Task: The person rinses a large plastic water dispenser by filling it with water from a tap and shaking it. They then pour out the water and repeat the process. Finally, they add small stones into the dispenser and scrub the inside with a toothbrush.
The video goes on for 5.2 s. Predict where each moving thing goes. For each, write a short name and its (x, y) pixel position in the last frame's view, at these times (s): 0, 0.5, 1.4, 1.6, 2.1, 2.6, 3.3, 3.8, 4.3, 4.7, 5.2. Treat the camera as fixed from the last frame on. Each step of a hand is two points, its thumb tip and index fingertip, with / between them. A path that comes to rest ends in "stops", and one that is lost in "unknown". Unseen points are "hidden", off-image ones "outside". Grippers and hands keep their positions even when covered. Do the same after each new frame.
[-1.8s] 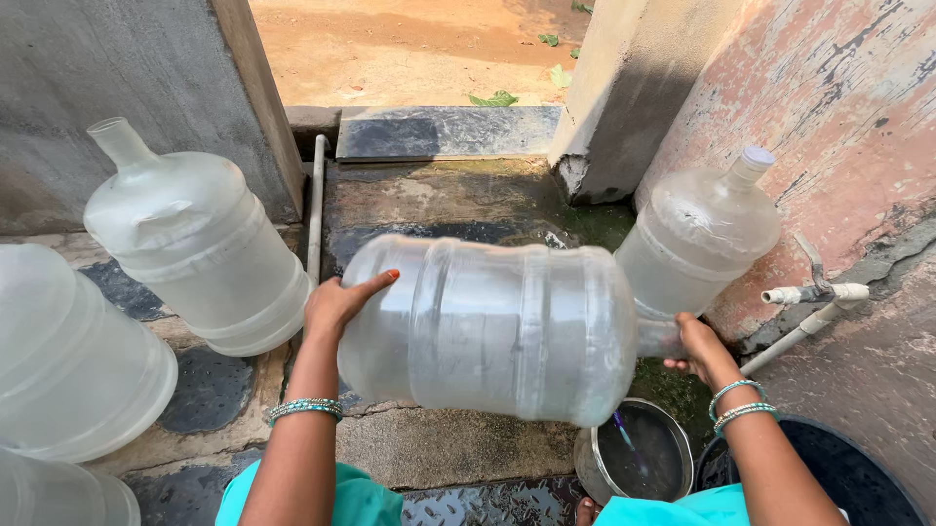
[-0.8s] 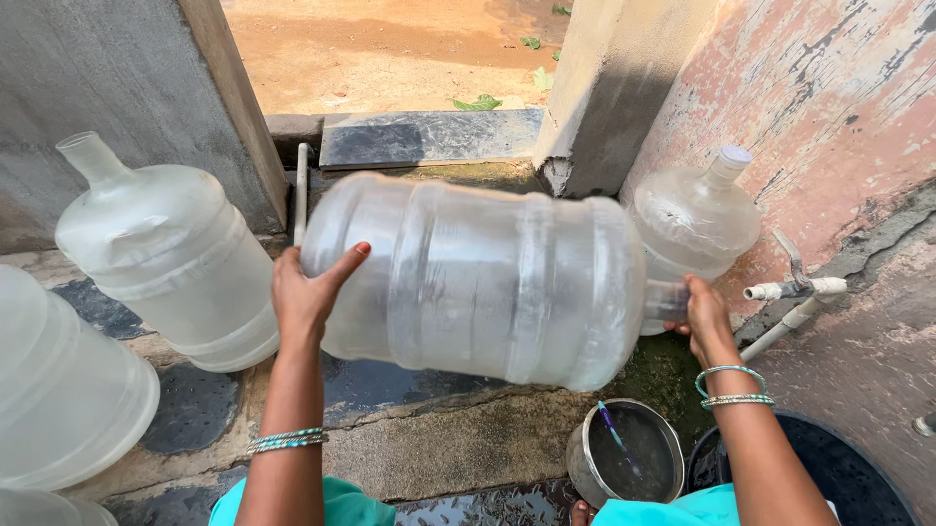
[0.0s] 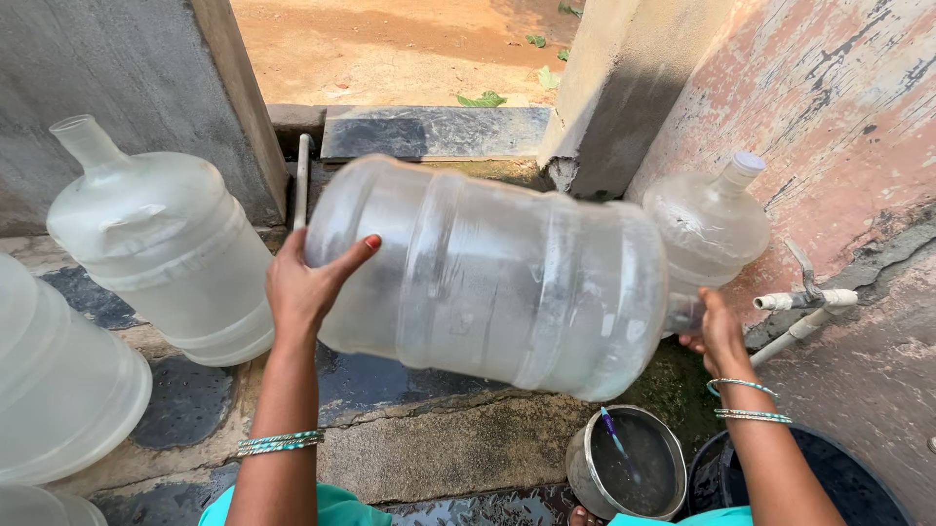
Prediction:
large translucent water jug: (490, 278) (491, 262) (475, 336) (469, 344) (469, 367) (529, 224) (487, 217) (504, 287) (500, 303) (562, 200) (500, 361)
left hand: (375, 251)/(310, 234) (376, 249)/(321, 226) (394, 278)/(340, 282) (396, 287)/(338, 289) (399, 296)/(338, 298) (324, 291)/(247, 185) (326, 279)/(191, 182) (389, 258)/(336, 243) (396, 269)/(351, 265) (384, 262)/(283, 158) (411, 291)/(355, 292)
right hand: (707, 291)/(688, 303) (697, 300)/(678, 317) (692, 351)/(674, 382) (668, 378)/(647, 405) (654, 385)/(638, 414) (826, 325)/(783, 314) (852, 308)/(807, 294) (739, 294)/(717, 312) (717, 303)/(700, 324) (841, 289)/(805, 283) (687, 329)/(678, 365)

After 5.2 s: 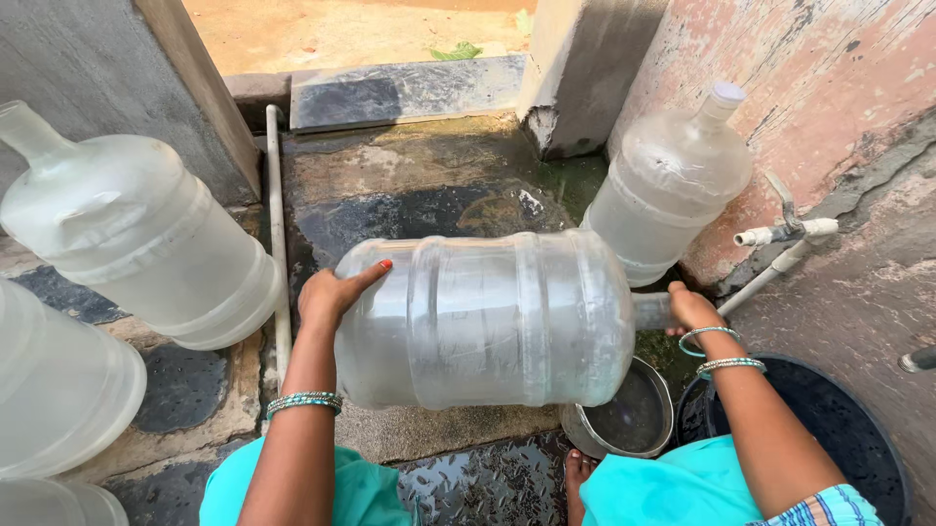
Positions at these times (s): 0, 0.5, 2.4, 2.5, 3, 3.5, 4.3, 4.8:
large translucent water jug: (487, 320) (412, 185) (595, 232) (598, 212) (761, 194) (830, 227) (772, 190) (738, 152)
left hand: (388, 258)/(334, 264) (345, 334)/(172, 102) unknown
right hand: (671, 272)/(664, 309) (680, 306)/(646, 298) (534, 277)/(514, 269) (534, 263)/(514, 254) (622, 314)/(601, 298) (685, 349)/(661, 334) (673, 349)/(651, 332) (663, 305)/(647, 290)

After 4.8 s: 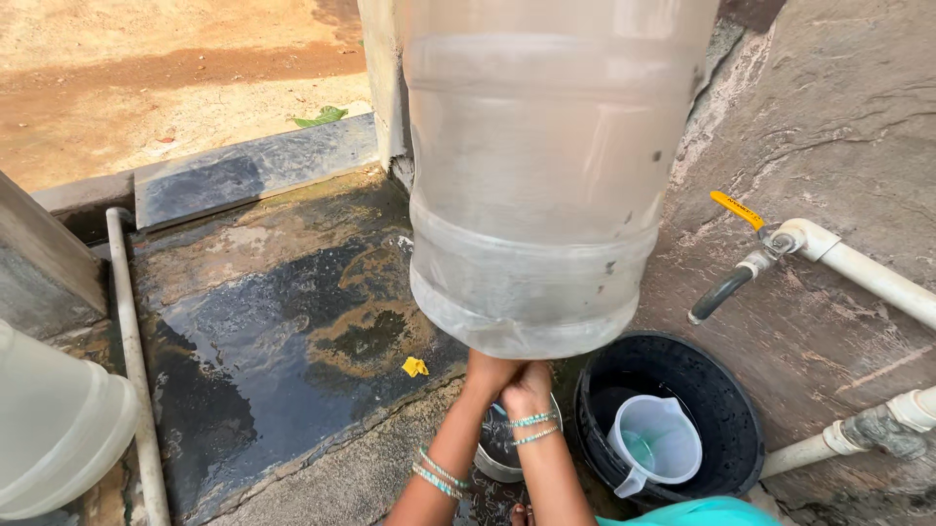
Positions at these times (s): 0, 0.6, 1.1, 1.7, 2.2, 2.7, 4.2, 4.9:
large translucent water jug: (544, 168) (590, 236) (543, 238) (535, 168) (555, 194) (533, 204) (369, 397) (388, 393)
left hand: (538, 353)/(517, 322) (558, 374)/(538, 351) (533, 376)/(519, 358) (552, 328)/(543, 310) (545, 341)/(536, 321) (560, 348)/(552, 329) (329, 338)/(403, 307) (298, 337)/(298, 321)
right hand: (526, 316)/(511, 305) (546, 347)/(533, 338) (519, 390)/(508, 388) (543, 296)/(533, 286) (526, 319)/(512, 308) (555, 344)/(549, 336) (510, 352)/(536, 364) (671, 234)/(746, 185)

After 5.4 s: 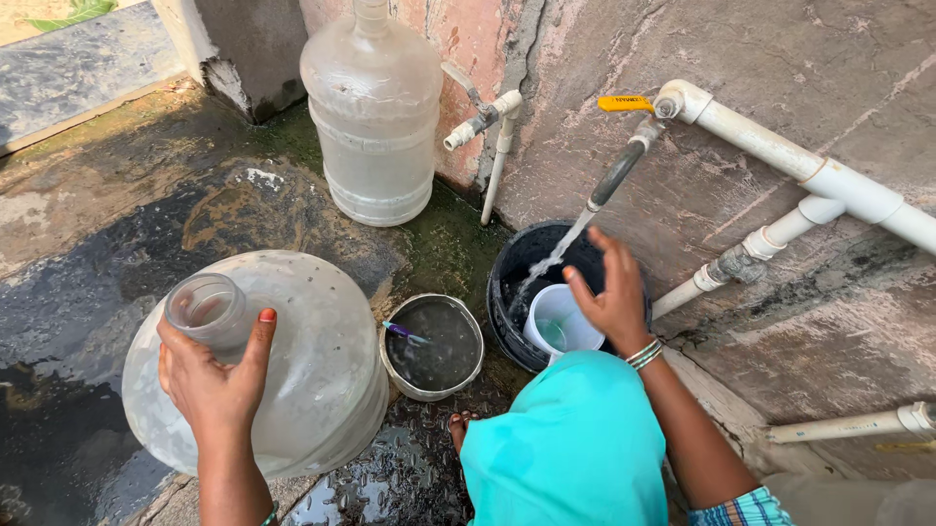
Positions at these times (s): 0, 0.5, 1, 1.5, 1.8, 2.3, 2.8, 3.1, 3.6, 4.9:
large translucent water jug: (260, 365) (254, 348) (260, 356) (273, 373) (280, 380) (284, 384) (284, 381) (284, 384) (287, 378) (285, 360)
white plastic mug with spout: (562, 321) (587, 298) (542, 314) (546, 272) (517, 264) (295, 202) (286, 197) (273, 194) (270, 187) (377, 210)
left hand: (273, 316)/(196, 305) (244, 335)/(171, 316) (244, 338)/(184, 329) (266, 307)/(203, 298) (281, 293)/(222, 289) (301, 285)/(239, 275) (310, 289)/(244, 275) (309, 289)/(243, 275) (313, 293)/(242, 278) (167, 384)/(178, 367)
right hand: (567, 276)/(595, 234) (563, 355)/(573, 322) (526, 333)/(530, 333) (530, 297)/(541, 287) (509, 279)/(523, 259) (348, 254)/(361, 234) (341, 243)/(349, 227) (333, 227)/(341, 226) (334, 216)/(347, 215) (429, 251)/(432, 243)

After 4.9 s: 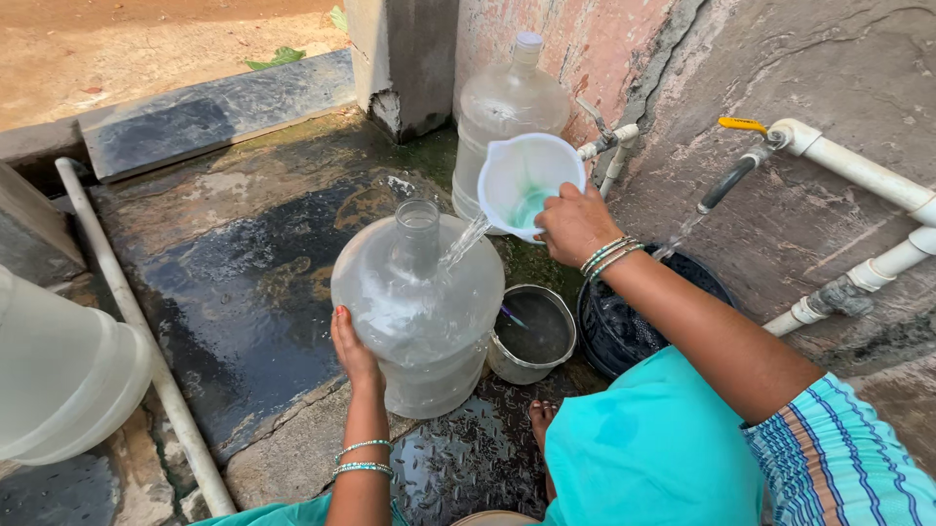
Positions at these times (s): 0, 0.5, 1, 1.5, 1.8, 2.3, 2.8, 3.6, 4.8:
large translucent water jug: (418, 307) (414, 313) (411, 313) (424, 306) (410, 329) (328, 223) (359, 200) (425, 134) (559, 134)
white plastic mug with spout: (529, 184) (679, 333) stops
yellow tap handle: (743, 124) (743, 124) (729, 111) (737, 106) stops
left hand: (337, 303)/(335, 302) (335, 313)/(340, 300) (333, 324)/(337, 306) (331, 340)/(340, 331) (326, 416)/(345, 422) (234, 397)/(253, 360) (188, 334)/(201, 295) (468, 96)/outside (546, 289)/(521, 251)
right hand: (548, 237)/(550, 232) (661, 367)/(677, 363) (693, 153)/(755, 102) (423, 266)/(432, 200) (393, 260)/(406, 223) (350, 104)/(346, 50) (586, 86)/(572, 76) (447, 258)/(426, 250) (543, 279)/(527, 273)

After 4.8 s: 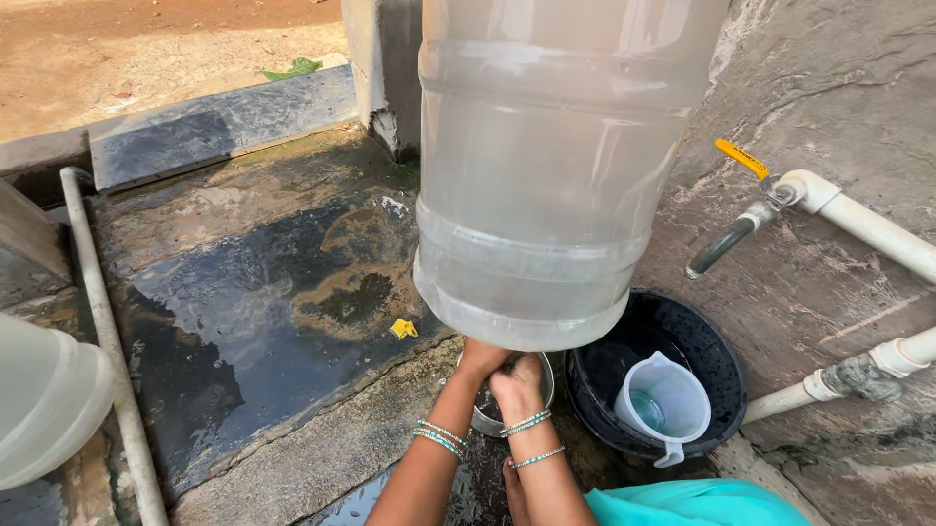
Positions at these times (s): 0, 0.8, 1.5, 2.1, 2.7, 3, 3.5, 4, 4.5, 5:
large translucent water jug: (548, 168) (511, 145) (529, 151) (575, 183) (549, 160) (605, 168) (451, 163) (319, 302) (328, 326) (339, 358)
white plastic mug with spout: (663, 405) (663, 405) (663, 405) (663, 405) (663, 405) (663, 405) (663, 405) (647, 389) (657, 372) (627, 374)
left hand: (523, 338)/(502, 292) (532, 319)/(508, 279) (531, 311)/(505, 276) (531, 336)/(509, 305) (539, 330)/(518, 302) (538, 328)/(517, 303) (524, 287)/(506, 268) (322, 256)/(352, 248) (287, 287)/(339, 259) (292, 301)/(353, 293)
right hand: (526, 322)/(510, 314) (521, 310)/(504, 293) (520, 298)/(503, 285) (542, 325)/(522, 313) (543, 313)/(517, 303) (553, 314)/(527, 302) (574, 384)/(642, 368) (609, 438)/(627, 415) (642, 381)/(641, 382) (598, 375)/(617, 370)

